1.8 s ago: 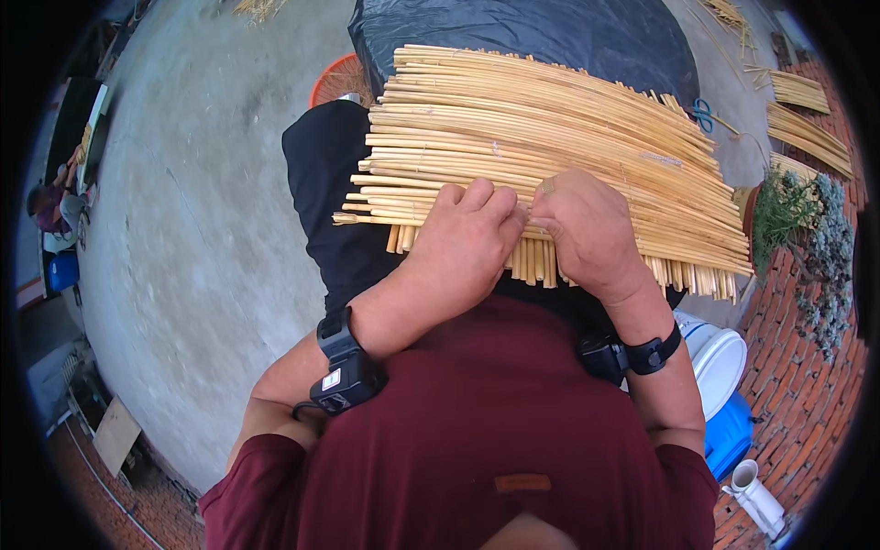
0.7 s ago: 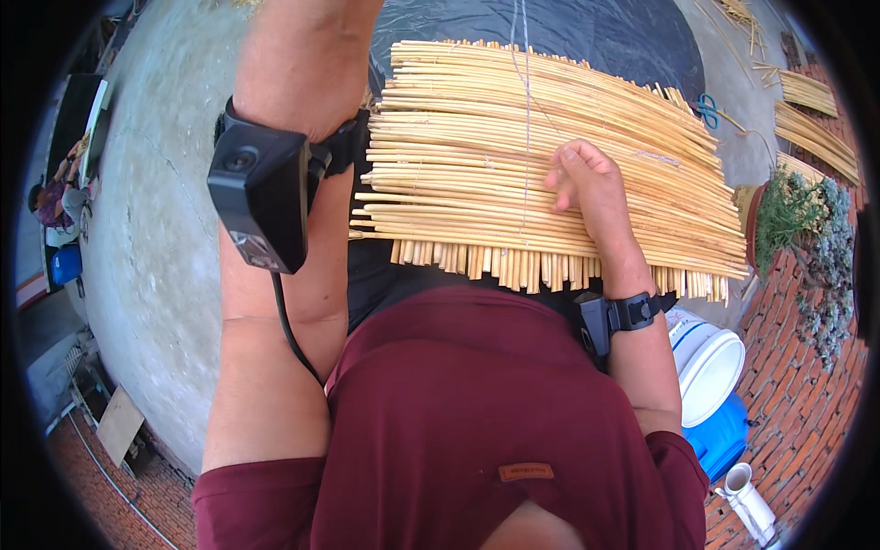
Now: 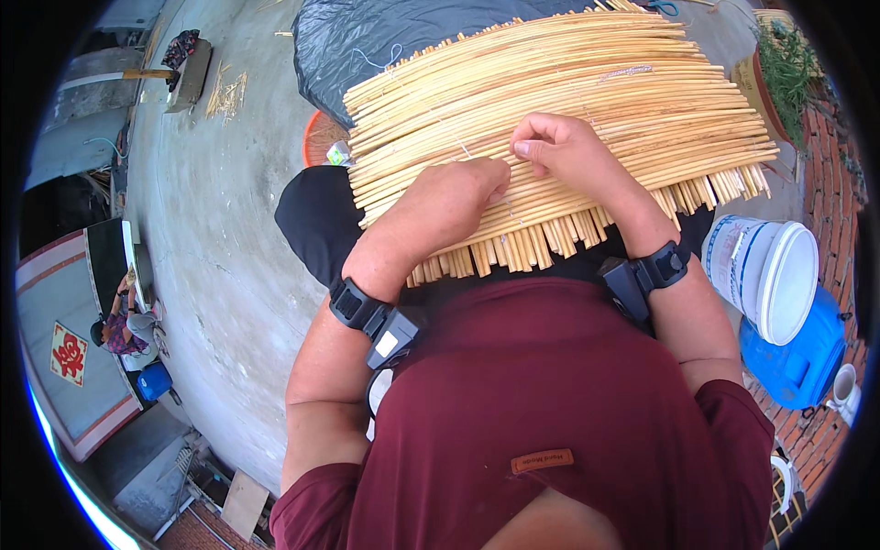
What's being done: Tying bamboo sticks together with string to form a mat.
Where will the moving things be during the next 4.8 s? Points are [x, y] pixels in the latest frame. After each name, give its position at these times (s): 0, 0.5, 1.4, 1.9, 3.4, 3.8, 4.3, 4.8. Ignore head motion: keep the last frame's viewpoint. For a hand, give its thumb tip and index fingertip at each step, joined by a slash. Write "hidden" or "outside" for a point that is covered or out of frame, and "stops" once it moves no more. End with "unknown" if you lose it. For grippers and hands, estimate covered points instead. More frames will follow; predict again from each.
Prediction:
bamboo stick mat: [543, 131] [552, 133] [536, 111] outside [499, 79] [497, 62] [485, 70] [483, 79]
white string with needle: [447, 126] [464, 135] [424, 62] [424, 62] [424, 62] [424, 62] [392, 48] [352, 73]
left hand: [488, 191]/[499, 180] [482, 264]/[474, 196] [439, 188]/[449, 150] [328, 20]/outside [453, 208]/[464, 179] [447, 155]/[451, 130] [429, 126]/[421, 110] [458, 116]/[408, 90]
right hand: [517, 141]/[515, 148] [476, 162]/[474, 178] [503, 71]/outside [530, 129]/[508, 118] [522, 157]/[519, 118] [526, 138]/[519, 131] [459, 107]/[475, 109] [463, 102]/[461, 105]

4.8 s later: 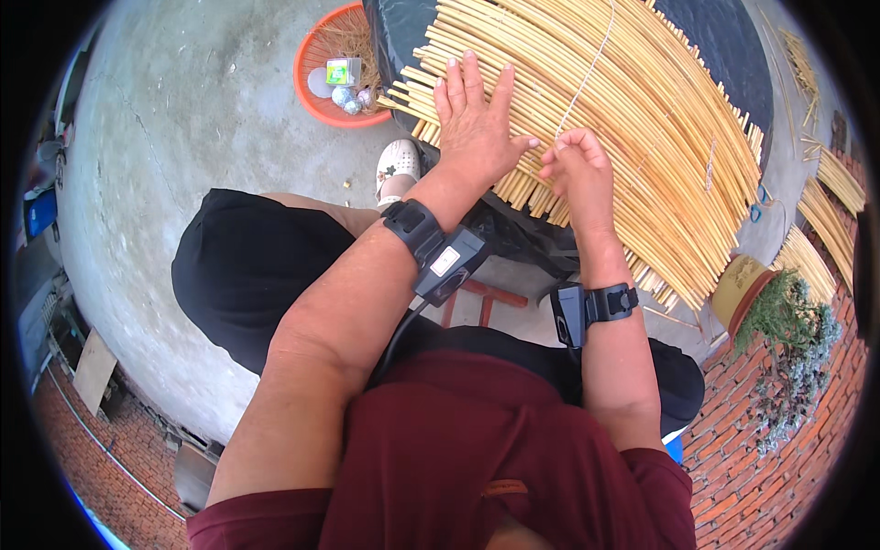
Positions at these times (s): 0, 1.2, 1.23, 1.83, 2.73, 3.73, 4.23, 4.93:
bamboo stick mat: [584, 117] [597, 125] [599, 127] [602, 113] [615, 150] [615, 150] [615, 150] [607, 148]
white string with needle: [584, 80] [627, 94] [630, 97] [712, 295] [609, 439] outside [696, 465] [591, 271]
left hand: [532, 136]/[508, 63] [517, 133]/[501, 64] [515, 131]/[503, 68] [540, 131]/[538, 131] unknown
right hand: [558, 137]/[555, 139] [538, 106]/[538, 110] [539, 106]/[539, 109] [757, 211]/[765, 208] [591, 365]/[600, 358] [702, 439]/[701, 438] [750, 420]/[745, 417] [602, 246]/[597, 242]

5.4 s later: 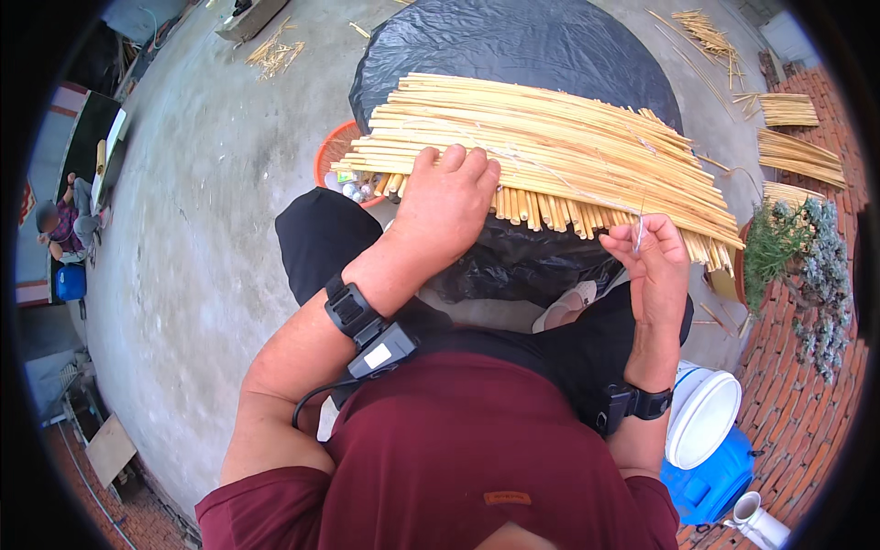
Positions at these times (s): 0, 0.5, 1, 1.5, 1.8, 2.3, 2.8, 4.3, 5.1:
bamboo stick mat: [539, 158] [506, 200] [497, 203] [496, 196] [491, 197] [491, 198] [491, 198] [491, 201] [515, 198]
white string with needle: [529, 168] [487, 230] [480, 218] [471, 206] [467, 207] [466, 206] [464, 205] [456, 194] [475, 197]
left hand: [472, 194]/[489, 159] [466, 298]/[486, 251] [458, 271]/[481, 232] [461, 274]/[481, 232] [460, 276]/[480, 233] [458, 279]/[478, 234] [458, 279]/[478, 235] [462, 283]/[479, 238] [493, 275]/[513, 245]
right hand: [633, 217]/[626, 216] [583, 240]/[581, 238] [558, 247]/[528, 235] [583, 193]/[562, 192] [557, 241]/[529, 239] [551, 243]/[519, 238] [552, 237]/[525, 240] [527, 221]/[528, 222] [534, 211]/[532, 210]

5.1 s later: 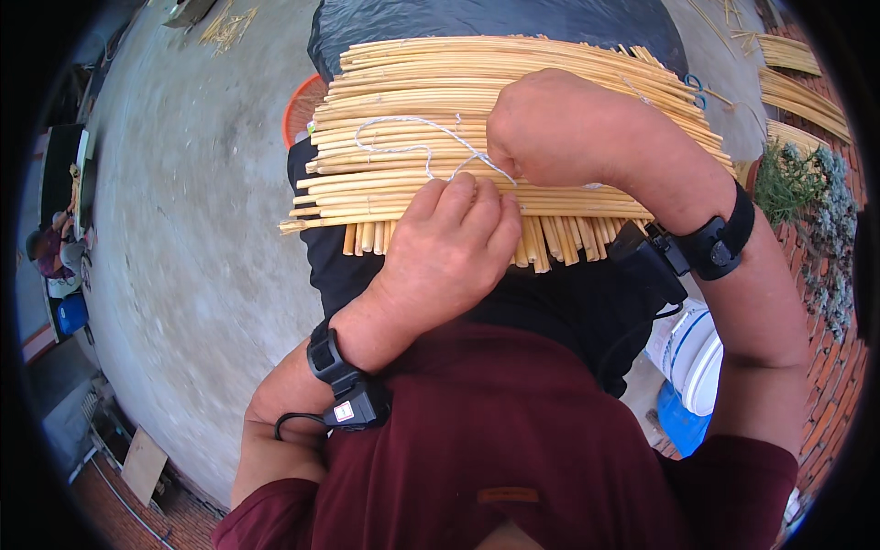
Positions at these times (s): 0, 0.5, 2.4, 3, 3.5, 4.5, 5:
bamboo stick mat: [509, 140] [530, 122] [544, 116] [559, 109] [547, 156] [572, 176] [567, 175]
white string with needle: [461, 143] [480, 133] [447, 222] hidden hidden hidden hidden
left hand: [491, 235]/[512, 198] [477, 200]/[501, 163] [583, 334]/[582, 321] [457, 141]/[493, 112] [518, 249]/[583, 171] [569, 306]/[598, 232] [574, 267]/[611, 238]
right hand: [534, 155]/[531, 154] [638, 146]/[630, 122] [555, 189]/[553, 168] [585, 196]/[593, 181] [601, 230]/[604, 198] [601, 228]/[606, 201] [599, 217]/[601, 191]

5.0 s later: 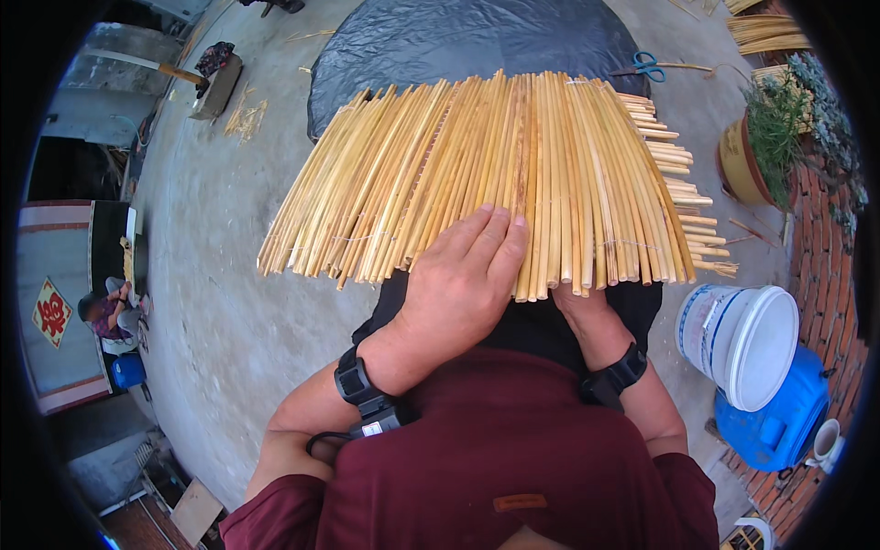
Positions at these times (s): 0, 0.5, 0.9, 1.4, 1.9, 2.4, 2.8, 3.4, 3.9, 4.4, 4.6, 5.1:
right hand: [549, 213]/[549, 190] [542, 218]/[541, 196] [541, 224]/[540, 203] [542, 232]/[540, 212] [552, 216]/[548, 200] [559, 226]/[552, 208] [537, 251]/[540, 214] [533, 256]/[534, 228] [532, 248]/[531, 226] [529, 225]/[535, 204] stops

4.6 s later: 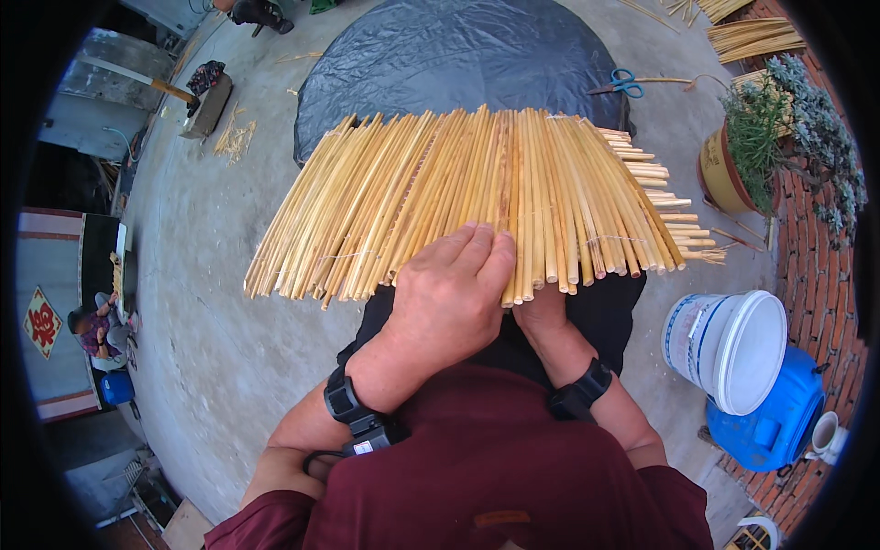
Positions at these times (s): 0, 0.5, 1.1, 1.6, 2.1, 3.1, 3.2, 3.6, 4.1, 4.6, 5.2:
bamboo stick mat: [476, 202] [479, 200] [476, 200] [480, 200] [479, 201] [480, 198] [481, 198] [475, 200] [583, 60] [528, 7] [514, 122]
white string with needle: hidden hidden hidden hidden hidden hidden hidden hidden [495, 191] [449, 66] [512, 171]
left hand: [482, 269]/[504, 233] [480, 274]/[506, 235] [484, 270]/[502, 235] [483, 268]/[504, 232] [481, 273]/[505, 236] [484, 273]/[505, 240] [484, 273]/[505, 240] [484, 270]/[507, 238] [448, 75]/[437, 50] outside [529, 123]/[505, 94]
right hand: [511, 242]/[514, 225] [511, 244]/[512, 227] [505, 259]/[515, 226] [516, 237]/[514, 217] [512, 239]/[515, 223] [510, 239]/[505, 221] [515, 239]/[508, 221] [516, 247]/[516, 223] [498, 147]/[465, 120] [497, 35]/[465, 43] [521, 145]/[511, 151]

